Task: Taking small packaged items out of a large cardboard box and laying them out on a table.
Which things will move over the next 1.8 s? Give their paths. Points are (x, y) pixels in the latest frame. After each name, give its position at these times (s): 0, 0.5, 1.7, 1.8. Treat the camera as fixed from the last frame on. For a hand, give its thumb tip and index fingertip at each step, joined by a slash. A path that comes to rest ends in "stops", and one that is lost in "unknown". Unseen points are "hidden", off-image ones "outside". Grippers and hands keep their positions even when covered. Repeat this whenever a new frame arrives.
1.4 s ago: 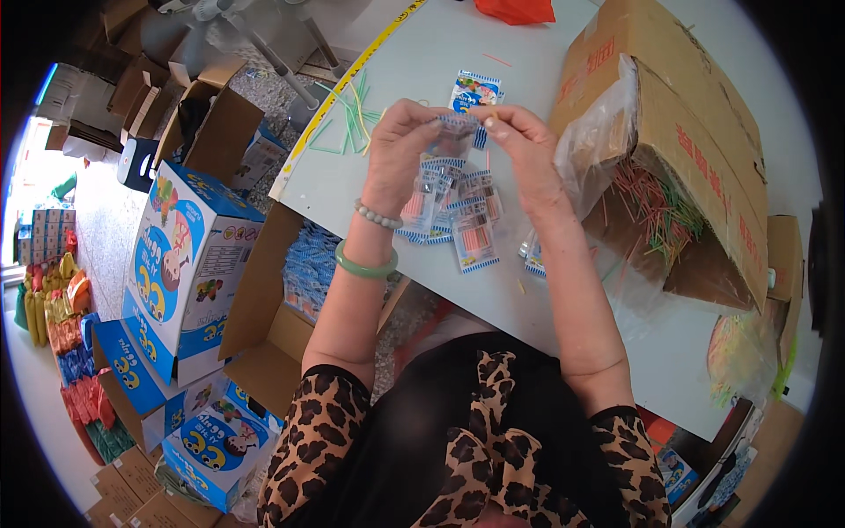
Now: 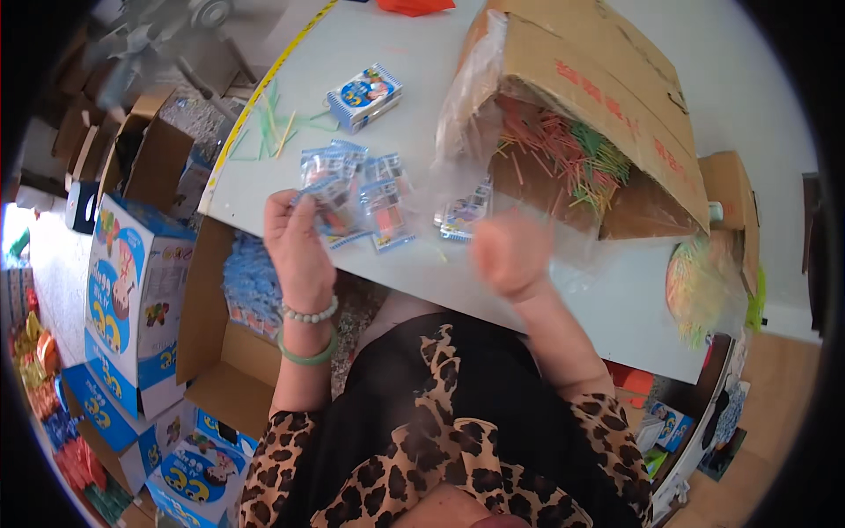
clear packet with blue striped edges: hidden (431, 239) (338, 198) (335, 201)
left hand: (313, 197)/(309, 193) (421, 240)/(422, 235) (354, 205)/(342, 179) (354, 207)/(343, 182)
right hand: (480, 225)/(484, 225) (423, 261)/(414, 240) (396, 204)/(404, 184) (397, 203)/(402, 181)

